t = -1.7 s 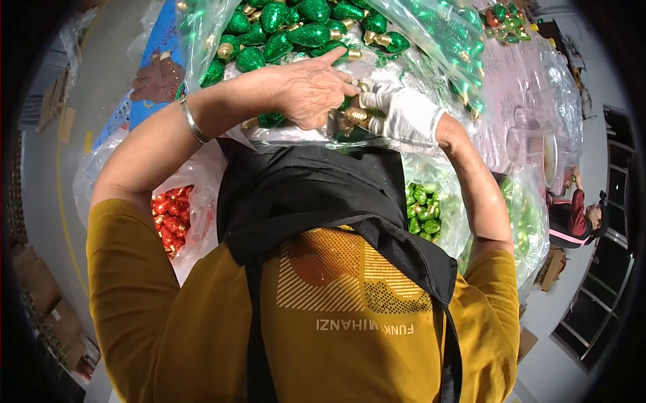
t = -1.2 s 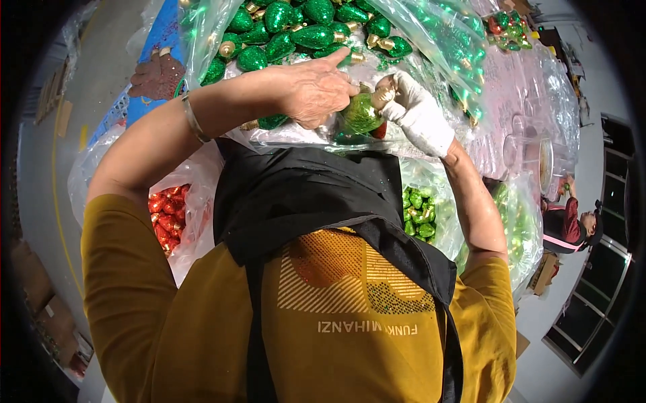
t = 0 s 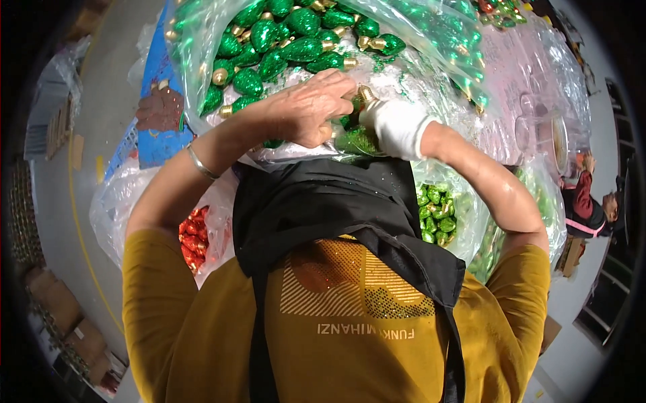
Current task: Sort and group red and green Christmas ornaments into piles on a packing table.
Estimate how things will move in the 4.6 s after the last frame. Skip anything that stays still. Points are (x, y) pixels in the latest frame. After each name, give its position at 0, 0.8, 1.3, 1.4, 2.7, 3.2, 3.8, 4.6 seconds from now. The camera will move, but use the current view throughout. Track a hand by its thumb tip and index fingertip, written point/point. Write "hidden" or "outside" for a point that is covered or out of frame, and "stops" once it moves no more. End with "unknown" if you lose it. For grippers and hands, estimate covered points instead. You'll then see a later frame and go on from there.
light green glitter bulb ornament: (357, 141) (356, 136) (342, 123) (336, 117) (329, 133) (324, 117) (333, 98) (333, 98)
red glitter bulb ornament: hidden hidden hidden hidden (362, 120) (361, 96) (329, 96) (329, 96)
dark green glitter bulb ornament: hidden (339, 99) (328, 88) (321, 86) hidden hidden (313, 79) (313, 79)
left hand: (324, 125)/(331, 118) (339, 149)/(333, 135) (332, 127)/(324, 122) (327, 127)/(318, 118) (343, 132)/(363, 111) (342, 115)/(343, 84) (241, 80)/(233, 78) (204, 207)/(209, 200)
right hand: (376, 134)/(371, 130) (355, 111)/(356, 96) (347, 113)/(347, 98) (340, 109)/(340, 94) (436, 182)/(438, 183) (379, 204)/(390, 199) (388, 244)/(391, 237) (417, 102)/(423, 92)

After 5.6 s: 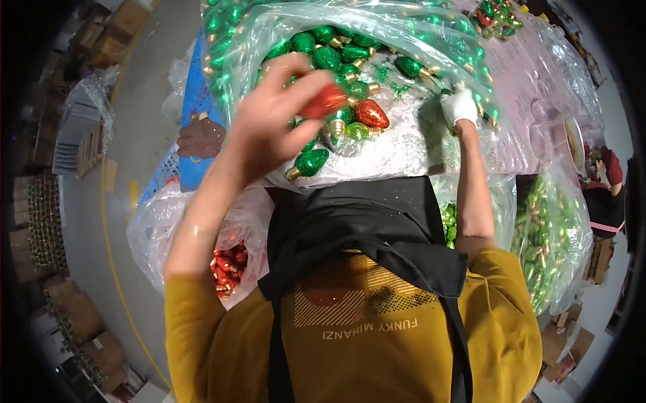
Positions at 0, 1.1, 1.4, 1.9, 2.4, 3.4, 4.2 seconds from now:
red glitter bulb ornament: (323, 101) (348, 130) (353, 136) (350, 127) (351, 130) (356, 135) (344, 120)
dark green glitter bulb ornament: hidden (350, 104) (346, 102) (361, 101) (355, 98) (373, 118) (365, 120)
left hand: (315, 120)/(325, 75) (340, 157)/(355, 137) (344, 152)/(360, 135) (341, 151)/(347, 132) (347, 150)/(347, 122) (356, 152)/(362, 132) (362, 165)/(364, 141)
right hand: (444, 95)/(448, 88) (364, 130)/(363, 102) (369, 116)/(370, 89) (383, 114)/(366, 87) (360, 109)/(356, 80) (382, 118)/(384, 106) (369, 134)/(374, 113)

